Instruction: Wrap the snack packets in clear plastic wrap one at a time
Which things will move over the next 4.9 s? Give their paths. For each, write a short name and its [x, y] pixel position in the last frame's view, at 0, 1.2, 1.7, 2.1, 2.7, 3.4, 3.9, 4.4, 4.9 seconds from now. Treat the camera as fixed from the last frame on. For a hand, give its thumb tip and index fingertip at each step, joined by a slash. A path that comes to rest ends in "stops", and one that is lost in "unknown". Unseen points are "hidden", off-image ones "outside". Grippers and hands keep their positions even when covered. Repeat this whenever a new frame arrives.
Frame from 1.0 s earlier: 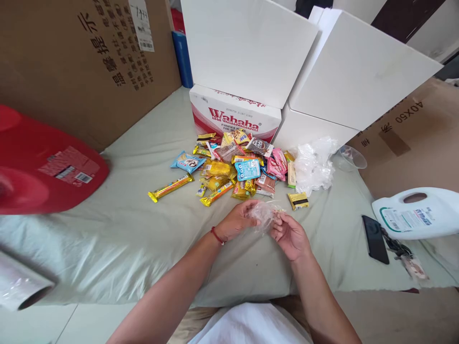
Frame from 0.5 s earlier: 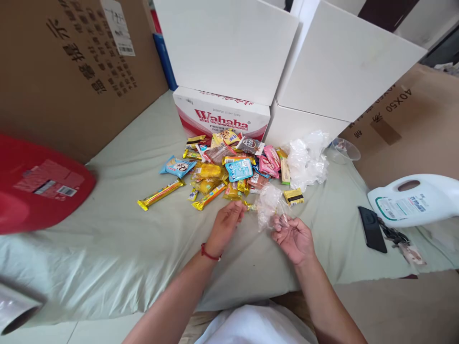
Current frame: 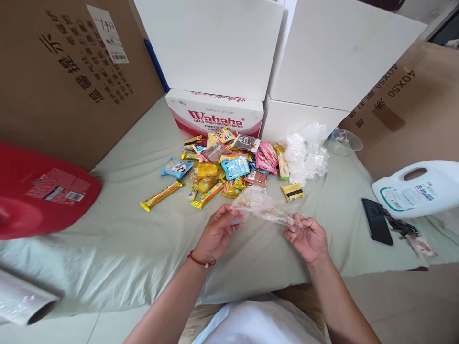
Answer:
clear plastic wrap sheet: [260, 206] [246, 237] [273, 229] [259, 241] [251, 234] [252, 240] [250, 248] [258, 244] [253, 236]
left hand: [238, 212]/[234, 213] [220, 245]/[221, 243] [268, 233]/[257, 232] [245, 228]/[239, 232] [217, 234]/[211, 239] [229, 222]/[220, 223] [227, 217]/[219, 218] [219, 223]/[211, 220] unknown
right hand: [301, 223]/[302, 226] [256, 247]/[243, 249] [259, 260]/[244, 265] [279, 255]/[269, 259] [305, 224]/[300, 229] [281, 249]/[276, 247] [268, 261]/[260, 264] [280, 291]/[280, 301] [241, 291]/[236, 289]

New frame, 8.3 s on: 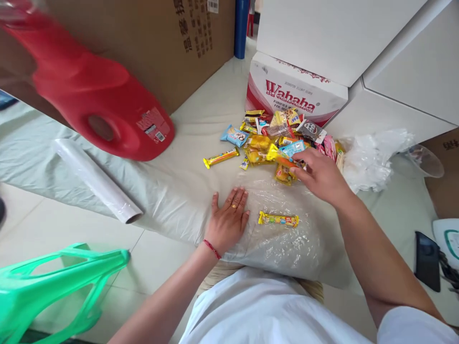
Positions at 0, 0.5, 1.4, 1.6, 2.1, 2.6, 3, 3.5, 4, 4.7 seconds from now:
clear plastic wrap sheet: [278, 227] [278, 227] [278, 227] [278, 227] [278, 227] [274, 220] [273, 203] [269, 197] [262, 195] [268, 207]
yellow and orange snack bar: [285, 160] [275, 214] [281, 213] [281, 213] [281, 213] [281, 213] [281, 213] [281, 213] [281, 213] hidden
yellow and orange snack bar: [221, 158] [221, 158] [309, 192] [322, 214] [287, 218] [296, 220] [296, 220] [296, 220] [296, 220] hidden
left hand: [248, 211]/[250, 193] [247, 211]/[250, 193] [248, 212]/[250, 193] [248, 211]/[250, 193] [239, 214]/[244, 191] [229, 245]/[234, 247] [241, 192]/[236, 189] [273, 221]/[285, 218] [267, 219]/[275, 211] [268, 219]/[273, 218]
right hand: [291, 171]/[287, 164] [280, 205]/[276, 201] [308, 202]/[305, 191] [324, 225]/[321, 213] [293, 229]/[288, 215] [313, 263]/[307, 267] [311, 206]/[309, 210] [283, 189]/[274, 184] [278, 184]/[275, 183] [282, 219]/[277, 222]

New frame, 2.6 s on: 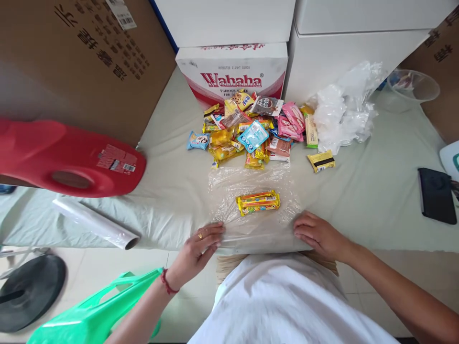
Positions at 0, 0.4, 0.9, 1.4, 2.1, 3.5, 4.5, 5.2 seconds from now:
clear plastic wrap sheet: [255, 206] [254, 190] [245, 186] [242, 186] [247, 195] [250, 201] [272, 199] [251, 199]
yellow snack bar with colorful print: [259, 208] [259, 208] [259, 208] [259, 208] hidden [250, 206] [268, 204] [251, 204]
yellow and orange snack bar: [257, 198] [257, 198] [257, 198] [257, 198] hidden [248, 198] [267, 195] [250, 196]
yellow and orange snack bar: [258, 203] [258, 203] [258, 203] [258, 203] hidden [242, 203] [266, 201] [242, 202]
left hand: [216, 242]/[222, 242] [215, 190]/[212, 189] [244, 209]/[256, 202] [247, 207]/[255, 197] [248, 207]/[255, 204] [222, 213]/[217, 216] [258, 202]/[257, 199] [243, 198]/[240, 194]
right hand: [298, 235]/[296, 240] [288, 181]/[289, 186] [257, 174]/[249, 172] [252, 171]/[251, 170] [257, 203]/[256, 207] [252, 221]/[240, 212] [287, 193]/[287, 196] [259, 196]/[259, 199]

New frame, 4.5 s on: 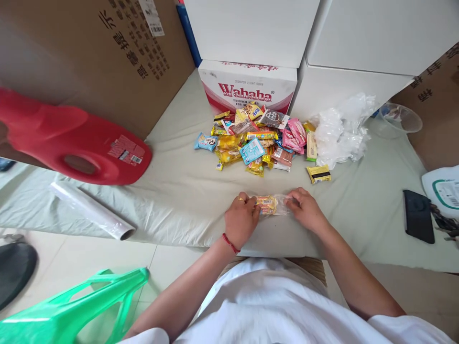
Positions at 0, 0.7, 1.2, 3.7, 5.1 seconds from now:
clear plastic wrap sheet: [270, 204] [244, 203] [265, 211] [382, 113] [377, 120]
yellow snack bar with colorful print: [266, 208] [246, 208] [266, 215] [383, 119] hidden
yellow and orange snack bar: [266, 200] [245, 199] [265, 207] [383, 115] hidden
yellow and orange snack bar: [266, 204] [245, 203] [265, 211] [383, 117] hidden
left hand: [256, 205]/[256, 203] [243, 200]/[240, 197] [257, 212]/[258, 205] unknown
right hand: [284, 200]/[284, 203] [259, 199]/[258, 202] [271, 209]/[266, 213] [390, 115]/[384, 115] [305, 170]/[311, 173]

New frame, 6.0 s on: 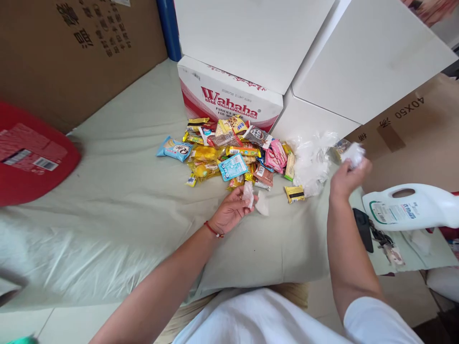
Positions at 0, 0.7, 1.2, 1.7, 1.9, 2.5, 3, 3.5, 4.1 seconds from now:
clear plastic wrap sheet: [253, 199] [250, 191] [255, 194] [254, 192] [254, 199] [281, 203] [263, 203] [258, 205] [256, 206]
crumpled wad of plastic wrap: hidden [315, 172] [308, 158] [311, 163] stops
left hand: [251, 201]/[251, 191] [250, 202]/[247, 182] [250, 206]/[247, 190] [256, 202]/[246, 196] [260, 210]/[251, 202] [252, 198]/[248, 199] [250, 197]/[245, 199] [252, 198]/[244, 203] [245, 194]/[241, 197]

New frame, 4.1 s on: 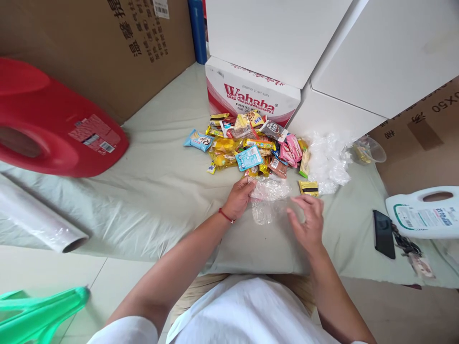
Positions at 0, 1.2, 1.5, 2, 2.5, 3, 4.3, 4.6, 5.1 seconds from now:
clear plastic wrap sheet: [268, 195] [274, 209] [275, 212] [255, 224] [254, 217] [252, 216] [252, 213] [251, 209] [253, 214]
left hand: [259, 182]/[254, 186] [258, 194]/[247, 198] [251, 200]/[242, 193] [225, 207]/[219, 215] [222, 200]/[210, 200] [243, 217]/[238, 231] [218, 228]/[213, 233] [224, 218]/[217, 224] [220, 238]/[217, 223]
right hand: [286, 209]/[285, 199] [269, 226]/[270, 218] [252, 223]/[251, 227] [284, 220]/[286, 222] [293, 201]/[296, 203] [299, 200]/[297, 201] [288, 209]/[285, 215] [269, 221]/[272, 215] [291, 222]/[288, 212]

